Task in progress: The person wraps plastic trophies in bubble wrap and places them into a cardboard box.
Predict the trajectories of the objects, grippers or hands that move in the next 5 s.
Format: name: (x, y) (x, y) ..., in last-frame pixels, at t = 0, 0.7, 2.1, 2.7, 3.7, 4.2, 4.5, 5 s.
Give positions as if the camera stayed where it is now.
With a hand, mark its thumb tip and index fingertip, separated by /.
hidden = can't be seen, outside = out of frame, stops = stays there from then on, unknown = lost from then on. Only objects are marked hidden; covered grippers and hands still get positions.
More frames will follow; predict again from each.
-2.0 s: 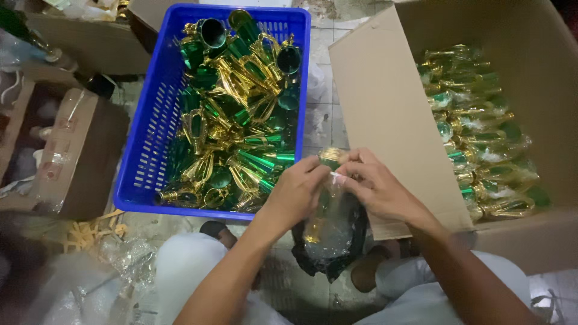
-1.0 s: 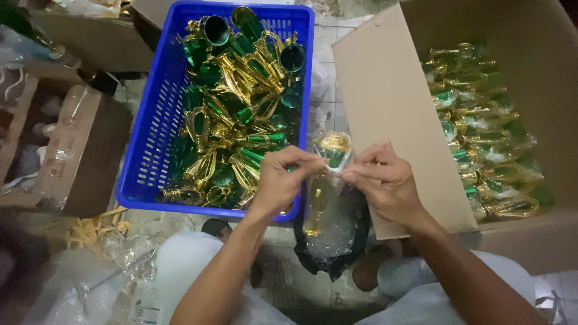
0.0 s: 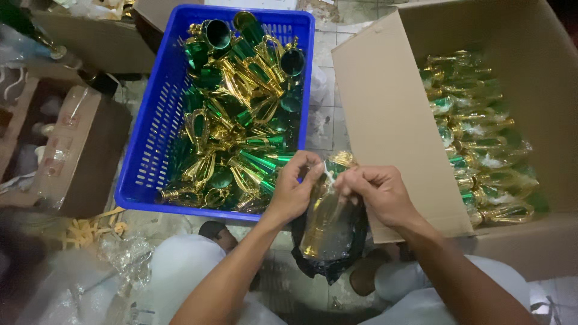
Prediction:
green and gold trophy in clear plastic bag: (325, 204) (322, 201) (328, 181) (349, 194) (337, 195) (338, 211) (344, 194) (338, 189)
left hand: (322, 167)/(322, 170) (314, 166)/(314, 172) (332, 180)/(340, 179) (338, 186)/(340, 185) (332, 177)/(327, 178) (340, 180)/(332, 183) (335, 176)/(332, 184) (330, 173)/(326, 180)
right hand: (346, 177)/(349, 199) (334, 188)/(340, 186) (335, 193)/(339, 195) (345, 177)/(348, 182) (333, 177)/(334, 175) (331, 196)/(339, 189) (336, 186)/(338, 180) (340, 180)/(347, 163)

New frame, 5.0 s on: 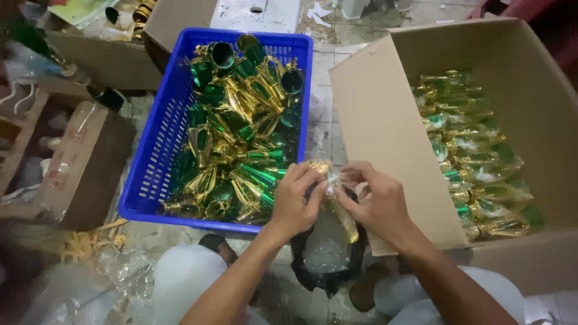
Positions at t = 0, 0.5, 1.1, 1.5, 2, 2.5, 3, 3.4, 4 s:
green and gold trophy in clear plastic bag: (335, 200) (333, 207) (336, 210) (331, 199) (341, 201) (345, 212) (334, 201) (327, 183) (342, 196)
left hand: (327, 185)/(323, 192) (332, 189)/(328, 193) (335, 191)/(331, 197) (334, 191)/(329, 196) (336, 190)/(331, 199) (337, 190)/(335, 197) (330, 185)/(324, 193) (307, 169)/(313, 176) (290, 162)/(301, 170)
right hand: (337, 192)/(344, 176) (333, 194)/(333, 188) (339, 203)/(336, 199) (332, 199)/(336, 193) (334, 201)/(337, 198) (332, 201)/(340, 203) (338, 196)/(340, 192) (334, 193)/(337, 189) (330, 202)/(332, 181)

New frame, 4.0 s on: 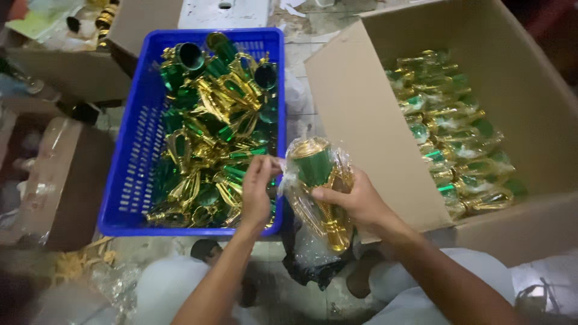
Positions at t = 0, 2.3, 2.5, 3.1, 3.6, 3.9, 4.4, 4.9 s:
green and gold trophy in clear plastic bag: (321, 190) (372, 77) (372, 72) (382, 67) hidden hidden hidden hidden
right hand: (308, 197)/(311, 176) (354, 85)/(357, 74) (356, 91)/(358, 77) (385, 77)/(384, 80) (353, 119)/(344, 108) (328, 208)/(326, 204) (315, 252)/(310, 238) (310, 226)/(317, 230)

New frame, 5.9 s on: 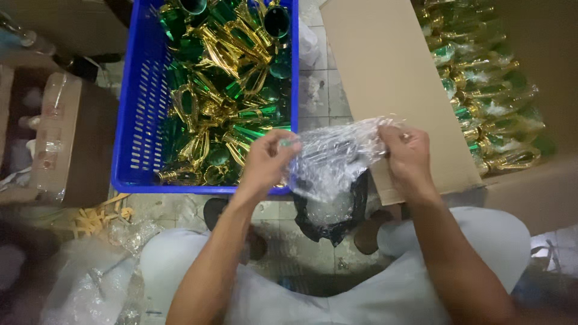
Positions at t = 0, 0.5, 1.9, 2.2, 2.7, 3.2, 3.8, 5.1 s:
clear plastic bag: (334, 158) (328, 147) (343, 109) (343, 107) (312, 98) (311, 103) (294, 128) (308, 97)
left hand: (299, 154)/(295, 144) (278, 133)/(282, 137) (371, 195)/(364, 190) (325, 153)/(313, 164) (257, 86)/(262, 96) (256, 89)/(264, 100) (237, 90)/(250, 99) (246, 115)/(251, 110)
right hand: (379, 130)/(386, 148) (379, 118)/(382, 132) (309, 138)/(342, 82) (296, 147)/(323, 81) (303, 167)/(324, 66) (384, 64)/(342, 80) (340, 106)/(332, 102) (363, 114)/(341, 96)

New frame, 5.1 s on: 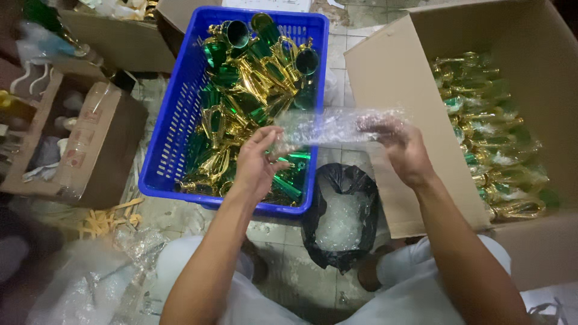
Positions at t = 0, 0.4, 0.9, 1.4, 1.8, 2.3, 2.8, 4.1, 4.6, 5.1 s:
clear plastic bag: (332, 129) (327, 157) (304, 132) (302, 129) (306, 151) (294, 137) (234, 172) (119, 140) (156, 111) (81, 122)
green and gold trophy cup: (212, 119) (212, 119) (212, 119) (212, 119) (212, 119) (212, 119) (212, 119) (215, 114) (212, 149) (167, 158)
left hand: (274, 139)/(279, 134) (270, 128)/(274, 139) (232, 120)/(244, 130) (228, 117)/(241, 128) (244, 123)/(254, 137) (311, 187)/(295, 167) (200, 167)/(205, 165) (128, 153)/(141, 149) (180, 129)/(195, 137) (102, 145)/(132, 147)
right hand: (381, 149)/(362, 131) (392, 117)/(382, 135) (361, 136)/(359, 148) (353, 148)/(361, 168) (354, 133)/(354, 152) (299, 155)/(295, 179) (306, 155)/(293, 167) (228, 121)/(220, 97) (231, 159)/(217, 136) (246, 125)/(244, 119)

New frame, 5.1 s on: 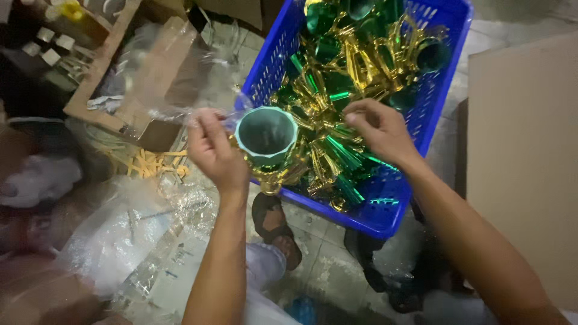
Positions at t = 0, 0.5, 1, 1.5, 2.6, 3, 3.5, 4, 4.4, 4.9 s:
clear plastic bag: (185, 83) (184, 85) (212, 90) (211, 80) (382, 119) (394, 106) (407, 106) (409, 129) (415, 152) (397, 158)
green and gold trophy cup: (266, 149) (264, 144) (293, 155) (295, 140) (437, 196) (445, 189) (459, 197) outside (500, 168) (480, 165)
gold trophy lid: hidden hidden (316, 72) (358, 66) (478, 183) (474, 183) (489, 170) outside (542, 162) (525, 164)
left hand: (202, 117)/(228, 123) (205, 111)/(227, 126) (235, 126)/(252, 130) (241, 111)/(256, 115) (429, 154)/(422, 160) (426, 142)/(416, 154) (433, 133)/(427, 147) (452, 175)/(446, 180) (463, 173)/(439, 167) (436, 158)/(429, 161)
right hand: (347, 123)/(343, 113) (314, 111)/(321, 108) (307, 68)/(309, 71) (371, 58)/(366, 59) (457, 194)/(470, 166) (436, 203)/(477, 160) (426, 211)/(494, 157) outside (468, 179)/(571, 164) (463, 175)/(548, 164)

